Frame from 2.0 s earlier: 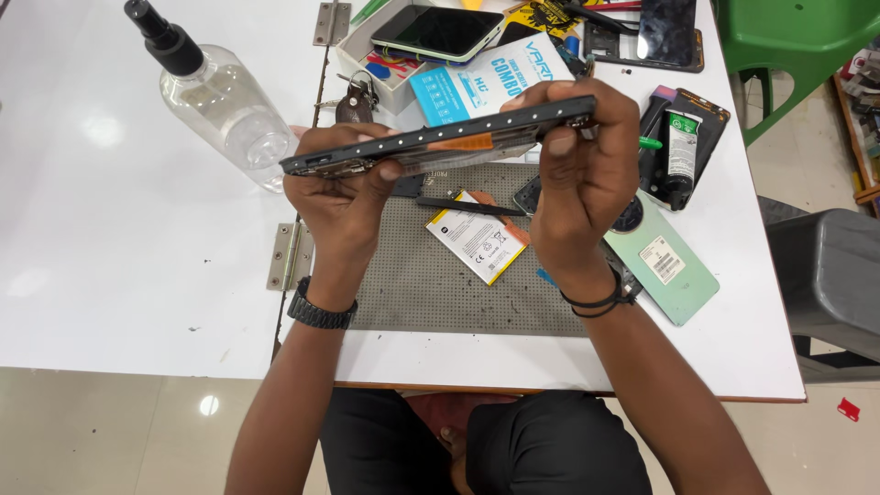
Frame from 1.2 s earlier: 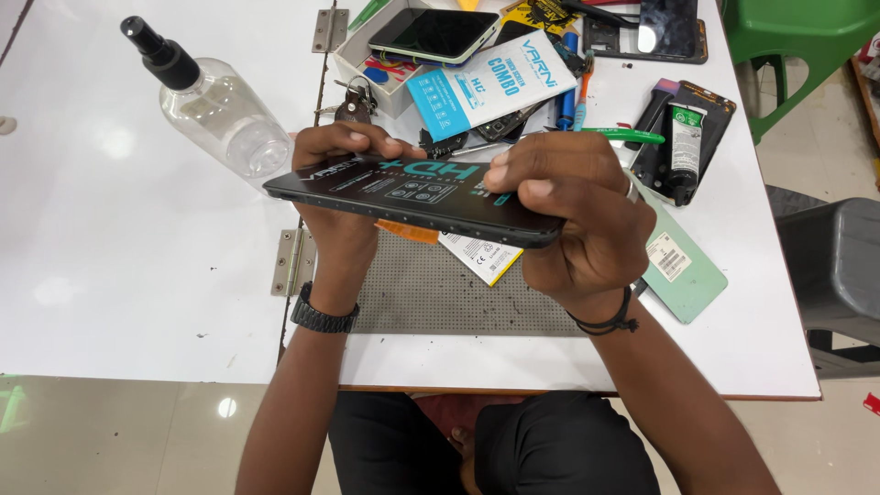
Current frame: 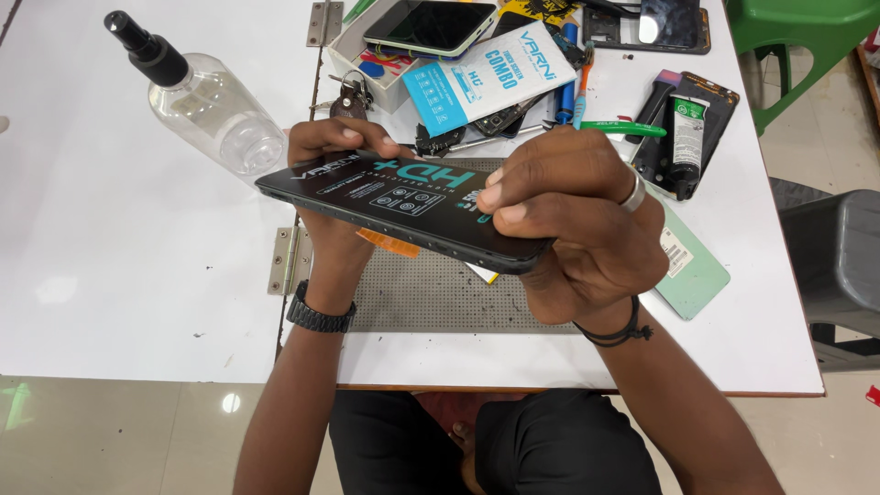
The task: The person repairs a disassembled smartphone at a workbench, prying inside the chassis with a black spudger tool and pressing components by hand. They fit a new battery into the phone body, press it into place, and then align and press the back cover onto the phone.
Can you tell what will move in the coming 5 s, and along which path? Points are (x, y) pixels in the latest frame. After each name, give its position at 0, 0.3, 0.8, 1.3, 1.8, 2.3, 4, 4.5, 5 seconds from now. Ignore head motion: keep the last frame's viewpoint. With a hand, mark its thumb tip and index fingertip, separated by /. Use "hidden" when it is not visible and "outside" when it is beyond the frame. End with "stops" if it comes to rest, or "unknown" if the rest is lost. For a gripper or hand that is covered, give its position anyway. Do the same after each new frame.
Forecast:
black phone chassis with HD+ screen: (403, 206) (404, 209) (404, 210) (500, 267) (470, 294) (436, 288) (347, 422) (338, 408) (347, 366)
clear spray bottle with black nozzle: (206, 107) (206, 107) (206, 107) (206, 107) (206, 107) (206, 107) hidden hidden outside
left hand: (400, 184)/(352, 139) (403, 197)/(355, 142) (400, 187)/(362, 148) (434, 218)/(437, 204) (421, 232)/(410, 215) (386, 243)/(379, 219) (309, 355)/(293, 336) (303, 356)/(290, 337) (316, 343)/(299, 327)
right hand: (503, 218)/(512, 213) (495, 230)/(511, 219) (498, 215)/(511, 216) (569, 289)/(598, 299) (532, 374)/(550, 382) (516, 332)/(533, 351) unknown

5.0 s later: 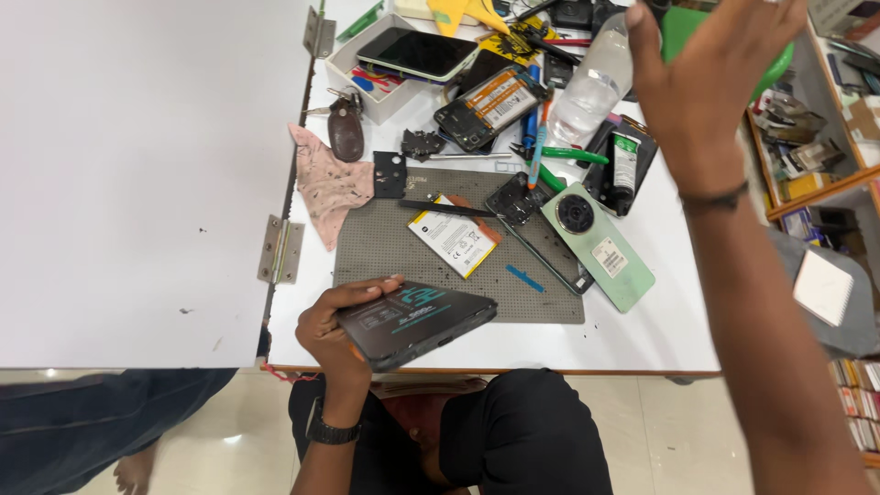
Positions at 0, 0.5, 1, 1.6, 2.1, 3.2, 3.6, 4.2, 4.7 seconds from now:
black phone chassis with HD+ screen: (413, 322) (391, 167) (457, 157) (451, 162) (449, 167) (509, 211) (516, 220) (516, 225) (508, 205)
left hand: (390, 303)/(374, 291) (403, 241)/(391, 232) (439, 207)/(424, 173) (434, 110)/(444, 118) (435, 127)/(441, 125) (498, 208)/(505, 194) (493, 216)/(509, 203) (493, 225)/(506, 207) (504, 214)/(499, 193)
right hand: (624, 37)/outside (458, 198)/(430, 182) (468, 193)/(464, 176) (477, 174)/(465, 169) (478, 185)/(466, 176) (507, 232)/(536, 197) (511, 238)/(541, 207) (508, 237)/(541, 212) (515, 212)/(528, 193)

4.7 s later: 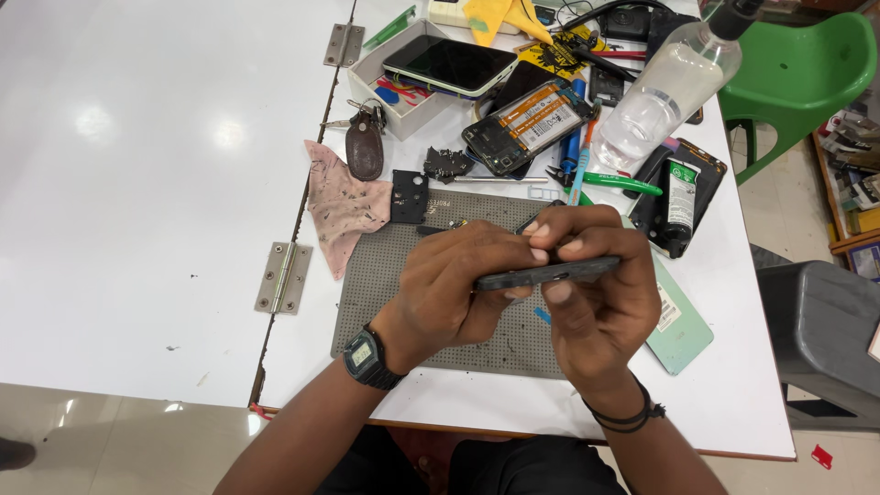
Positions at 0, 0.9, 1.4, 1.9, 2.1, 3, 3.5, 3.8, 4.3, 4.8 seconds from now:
black phone chassis with HD+ screen: (543, 272) (534, 273) (531, 277) (528, 300) (526, 297) (465, 203) (473, 203) (514, 217) (511, 234) (547, 206)
left hand: (537, 283)/(532, 256) (520, 280)/(514, 257) (524, 289)/(512, 264) (526, 304)/(513, 277) (512, 307)/(503, 280) (383, 193)/(429, 188) (416, 171)/(425, 178) (468, 202)/(471, 177) (511, 228)/(511, 205) (491, 215)/(496, 200)
right hand: (553, 283)/(571, 256) (530, 285)/(557, 256) (528, 291)/(555, 258) (523, 309)/(552, 276) (524, 310)/(548, 260) (533, 221)/(526, 205) (540, 219)/(541, 203) (570, 197)/(564, 187) (542, 207)/(554, 186) (638, 242)/(641, 205)

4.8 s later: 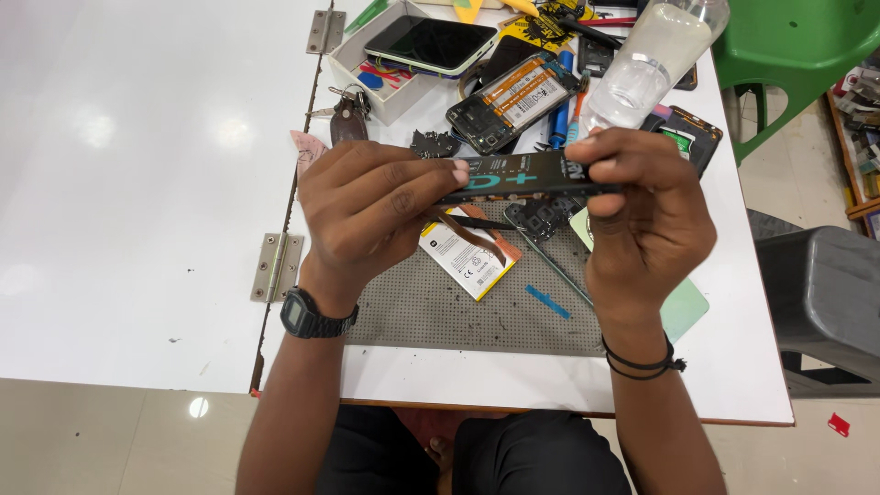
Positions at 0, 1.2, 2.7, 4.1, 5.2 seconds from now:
black phone chassis with HD+ screen: (512, 176) (532, 168) (445, 139) (428, 156) (433, 131)
clear blister package with green card: hidden hidden (835, 364) (835, 364) (752, 330)
metal circuit board holder with spring clamp: hidden hidden (824, 368) (824, 368) (743, 335)
left hand: (460, 189)/(461, 173) (464, 194)/(469, 174) (427, 160)/(440, 173) (405, 205)/(407, 185) (407, 154)/(422, 155)
right hand: (598, 206)/(606, 170) (639, 169)/(637, 153) (468, 205)/(473, 171) (473, 207)/(508, 149) (687, 382)/(723, 363)

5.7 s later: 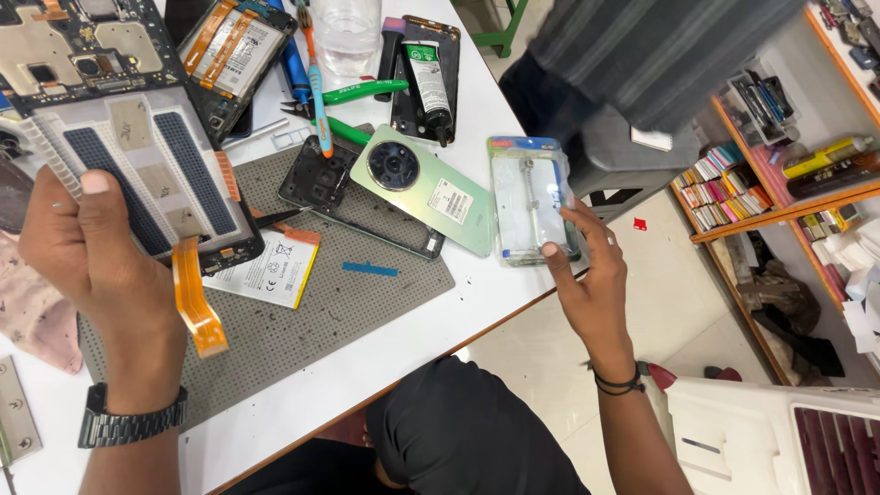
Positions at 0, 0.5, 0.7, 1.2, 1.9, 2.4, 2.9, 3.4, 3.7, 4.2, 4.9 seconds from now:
black phone chassis with HD+ screen: (126, 138) (127, 140) (126, 138) (134, 137) (137, 132) (139, 137) (143, 133) (146, 133) (141, 139) stops
clear blister package with green card: (532, 199) (518, 203) (516, 202) (525, 200) (511, 177) (508, 207) (502, 216) (508, 227) (520, 220) (533, 161) hidden
metal circuit board holder with spring clamp: (529, 206) (516, 210) (515, 209) (521, 207) (525, 197) (527, 228) (526, 239) (540, 248) (572, 231) (591, 208) (589, 229)
left hand: (99, 191)/(133, 185) (99, 189)/(135, 179) (94, 179)/(131, 185) (102, 178)/(139, 178) (107, 178)/(142, 181) (107, 182)/(146, 190) (107, 177)/(146, 186) (112, 176)/(145, 201) (106, 176)/(142, 203) (104, 178)/(141, 196) (109, 188)/(143, 185)
right hand: (543, 245)/(561, 211) (533, 250)/(560, 199) (497, 278)/(555, 202) (505, 256)/(575, 189) (537, 247)/(601, 181) (550, 274)/(570, 253) (523, 307)/(544, 274) (558, 285)/(561, 274) (610, 234)/(620, 227) (639, 185)/(628, 173) (618, 198)/(590, 201)

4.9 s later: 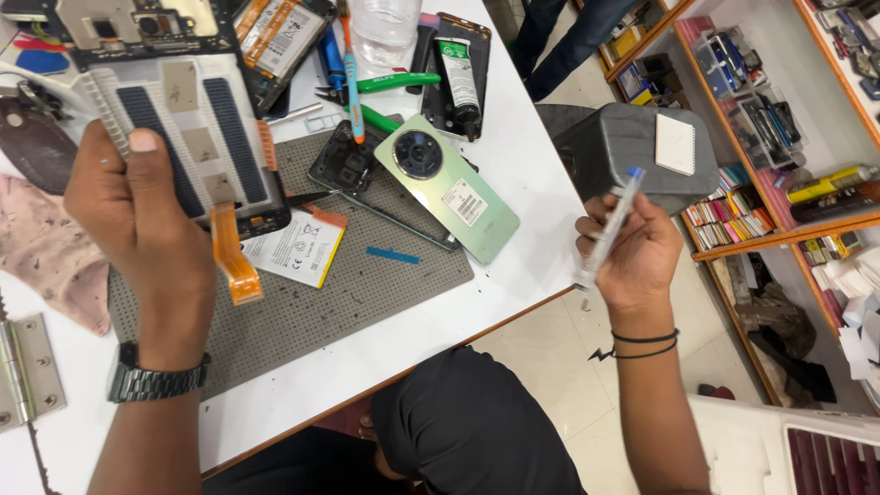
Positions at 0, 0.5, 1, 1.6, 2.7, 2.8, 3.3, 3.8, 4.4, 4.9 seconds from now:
metal circuit board holder with spring clamp: (609, 230) (635, 241) (595, 209) (575, 203) (579, 236) (584, 232) (574, 222) (560, 216) (552, 218) (552, 220)
right hand: (642, 199)/(614, 201) (637, 178)/(598, 184) (645, 163)/(576, 147) (662, 148)/(537, 98) (638, 182)/(563, 147) (623, 181)/(567, 156) (588, 185)/(596, 161) (572, 167)/(572, 159) (558, 248)/(561, 178) (561, 289)/(553, 190)

